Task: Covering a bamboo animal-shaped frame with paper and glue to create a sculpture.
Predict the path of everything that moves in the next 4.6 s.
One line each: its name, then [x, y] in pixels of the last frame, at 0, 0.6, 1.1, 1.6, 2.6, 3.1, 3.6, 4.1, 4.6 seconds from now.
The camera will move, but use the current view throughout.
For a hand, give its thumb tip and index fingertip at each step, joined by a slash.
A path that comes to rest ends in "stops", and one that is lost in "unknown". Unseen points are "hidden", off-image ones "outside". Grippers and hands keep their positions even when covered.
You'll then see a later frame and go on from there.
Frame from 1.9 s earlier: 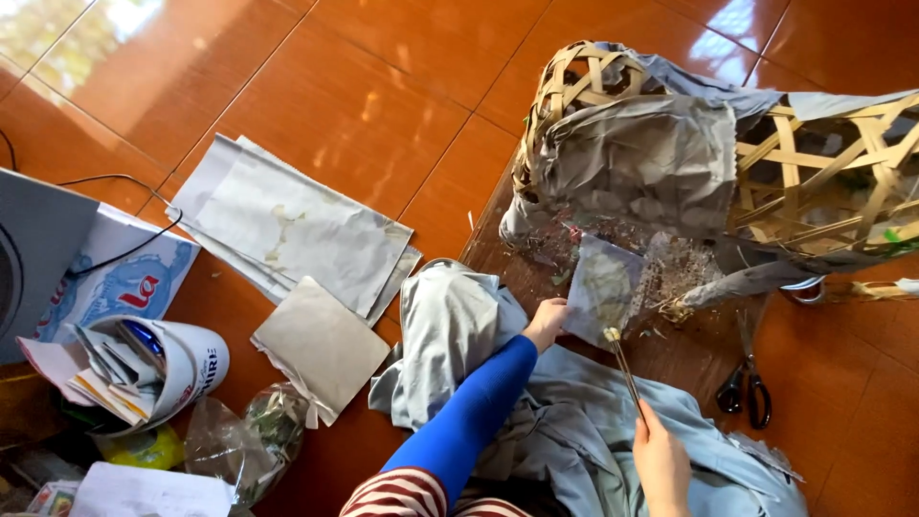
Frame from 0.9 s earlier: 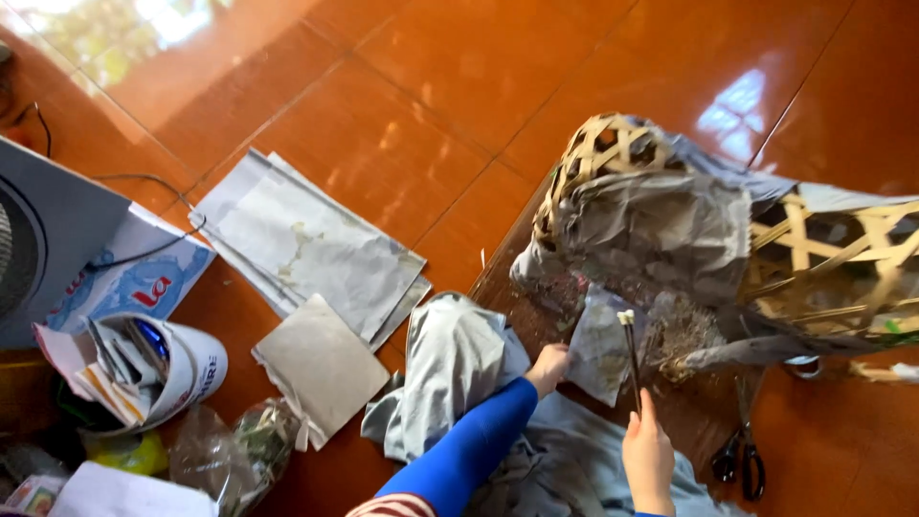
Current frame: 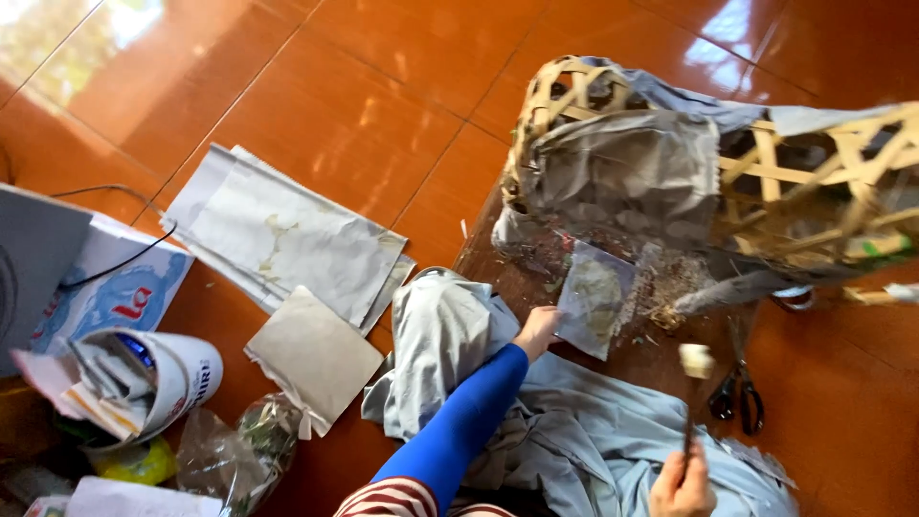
wooden glue brush: [691, 409] [769, 318] [774, 295] stops
small glue-coated gray paper piece: [593, 299] [590, 300] [598, 295] [595, 288] [597, 298] [596, 299] [597, 294] [584, 292] [581, 332]
left hand: [562, 310]/[565, 309] [563, 311]/[570, 309] [570, 311]/[577, 310] [570, 313]/[576, 312] [569, 313]/[573, 312] [568, 315]/[574, 314] [570, 313]/[573, 318] [575, 309]/[581, 315] [573, 330]/[581, 343]
right hand: [669, 446]/[683, 431] [760, 332]/[783, 317] [694, 351]/[700, 340] [569, 342]/[578, 317] [830, 450]/[749, 347] [704, 337]/[684, 319] [533, 322]/[508, 290] [559, 349]/[575, 307] [600, 349]/[603, 338]

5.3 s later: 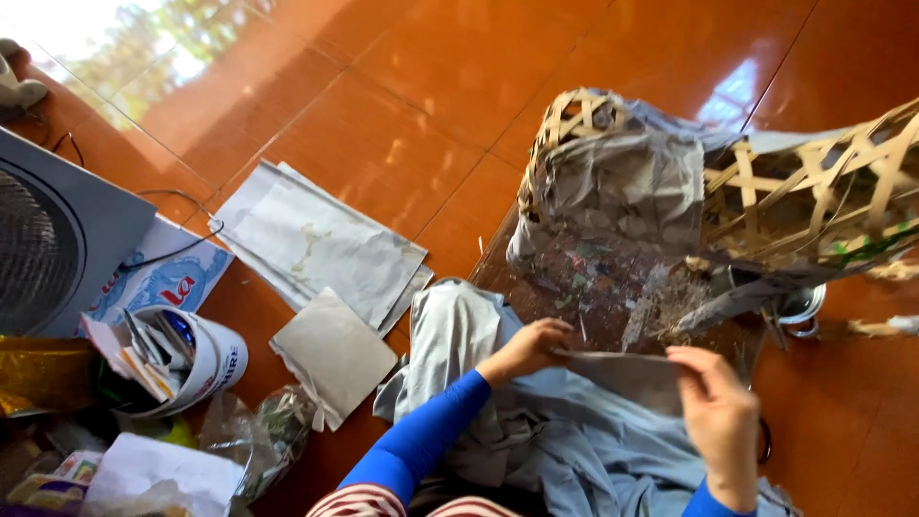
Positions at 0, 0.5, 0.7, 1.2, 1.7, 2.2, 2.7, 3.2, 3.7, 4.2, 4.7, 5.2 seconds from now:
small glue-coated gray paper piece: [627, 378] [621, 301] [638, 283] [714, 261] [688, 271] [671, 245] [688, 248] [707, 237] [705, 230] [685, 227] [701, 220] [704, 224]
left hand: [565, 366]/[570, 350] [577, 261]/[580, 255] [648, 244]/[653, 234] [785, 228]/[771, 212] [773, 241]/[777, 227] [780, 218]/[753, 196] [762, 225]/[771, 168] [724, 246]/[769, 168] [727, 202]/[755, 135] [736, 184]/[750, 143] [736, 161]/[750, 129] [716, 167]/[717, 138]
right hand: [674, 370]/[671, 356] [693, 335]/[695, 329] [689, 313]/[694, 302] [721, 280]/[712, 251] [726, 302]/[726, 285] [691, 294]/[691, 280] [744, 287]/[764, 278] [798, 246]/[817, 256] [715, 287]/[713, 276] [709, 261]/[696, 237] [673, 260]/[665, 258] [757, 256]/[829, 236]

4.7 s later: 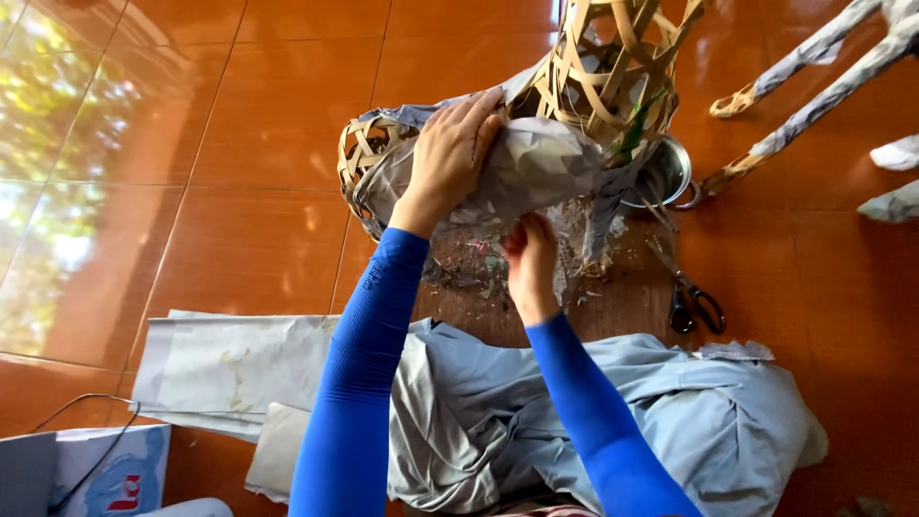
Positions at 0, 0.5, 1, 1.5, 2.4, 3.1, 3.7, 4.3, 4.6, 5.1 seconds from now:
small glue-coated gray paper piece: [536, 165] [527, 173] [533, 168] [544, 166] [547, 163] [548, 159] [571, 153] stops
left hand: [495, 117]/[494, 83] [488, 129]/[481, 102] [484, 131]/[470, 103] [488, 134]/[472, 112] [487, 128]/[459, 92] [485, 128]/[459, 89] [482, 143]/[438, 98] [536, 330]/[536, 325] [514, 337]/[510, 337] [517, 340]/[514, 337]
right hand: [530, 214]/[522, 216] [551, 188]/[575, 147] [566, 135]/[612, 103] [578, 141]/[603, 111] [574, 134]/[587, 113] [581, 141]/[594, 116] [618, 296]/[620, 277] [607, 344]/[607, 327] [604, 328]/[601, 314] [600, 268]/[619, 233]

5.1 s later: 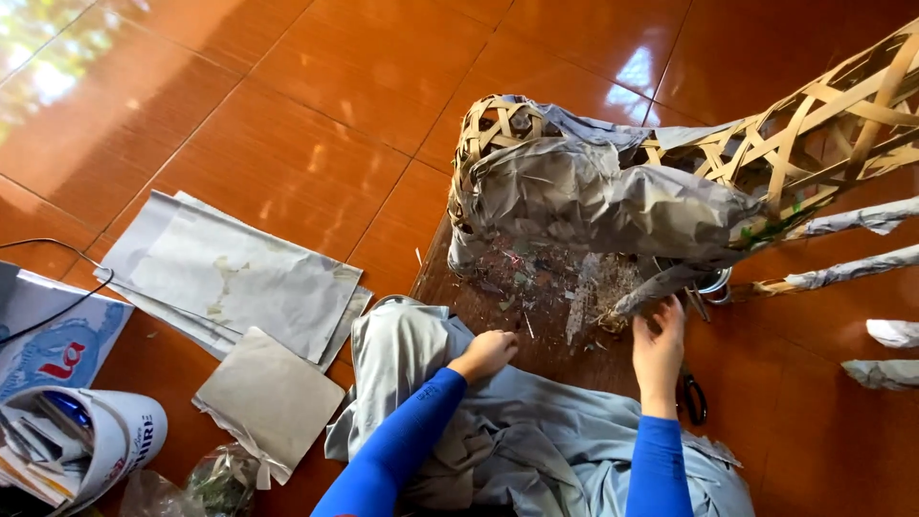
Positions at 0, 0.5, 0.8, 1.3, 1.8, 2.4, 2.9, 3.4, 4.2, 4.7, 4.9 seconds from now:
small glue-coated gray paper piece: [672, 213] [661, 202] [565, 173] [584, 194] hidden hidden hidden hidden hidden hidden hidden
partly papered bamboo animal frame: [632, 190] [623, 186] [575, 163] [597, 182] [632, 194] [660, 248] [660, 269] [635, 225] [600, 246] [588, 208] [587, 204]
left hand: [517, 350]/[513, 346] [536, 341]/[539, 336] [575, 338]/[569, 300] [539, 323]/[535, 303] [510, 294]/[503, 274] [556, 302]/[530, 233] [538, 289]/[535, 225] [548, 270]/[544, 207] [524, 295]/[534, 268] [491, 288]/[503, 281] [505, 284]/[518, 278]
right hand: [637, 317]/[669, 293] [630, 295]/[654, 276] [586, 310]/[599, 292] [615, 282]/[618, 276] [592, 310]/[608, 299] [633, 352]/[689, 310] outside unknown

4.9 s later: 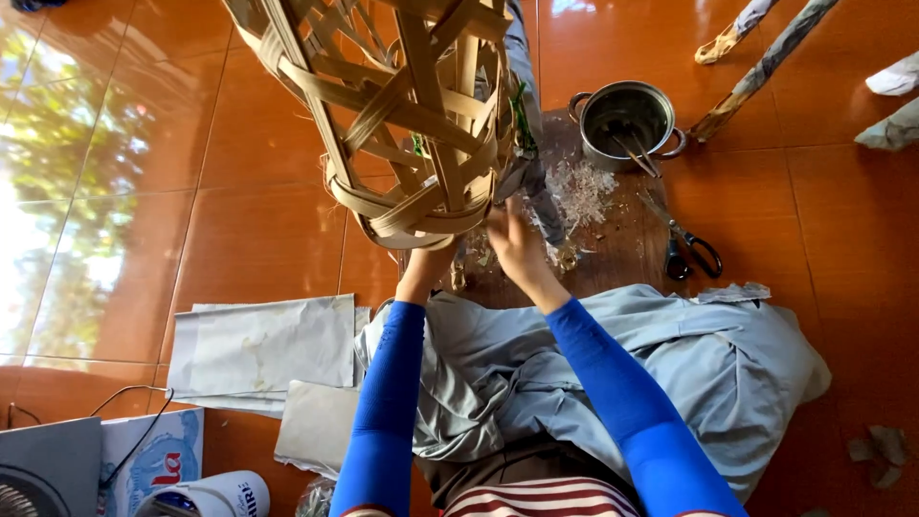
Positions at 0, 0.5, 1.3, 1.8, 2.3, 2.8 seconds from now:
partly papered bamboo animal frame: [462, 129] [450, 132] [460, 118] [452, 121] [451, 115] [491, 101]
left hand: [457, 237]/[465, 226] [423, 219]/[418, 199] [413, 188]/[390, 156] [395, 187]/[379, 156] [396, 194]/[388, 165] [450, 235]/[435, 201]
right hand: [494, 223]/[495, 206] [532, 228]/[525, 220] [478, 210]/[495, 179] [452, 220]/[455, 183] [516, 220]/[535, 178] [535, 216]/[538, 191]

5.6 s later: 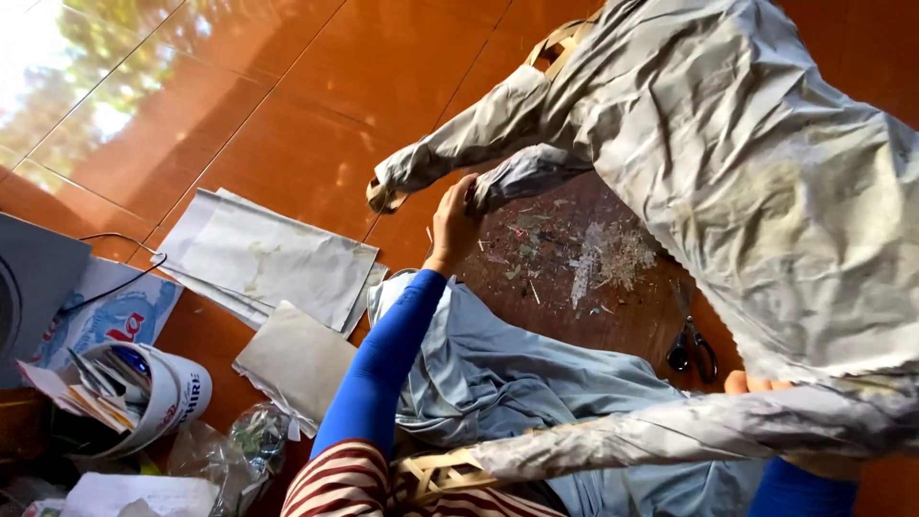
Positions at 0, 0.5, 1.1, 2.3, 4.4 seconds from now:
partly papered bamboo animal frame: [740, 187] [702, 121] [618, 164] [618, 168] [737, 136]
left hand: [482, 212]/[471, 175] [515, 221]/[537, 208] [524, 251]/[525, 228] [537, 221]/[538, 169] [513, 315]/[510, 312]
right hand: outside/[915, 435] [707, 223]/[704, 221] [603, 229]/[600, 211] outside [759, 127]/[765, 133]

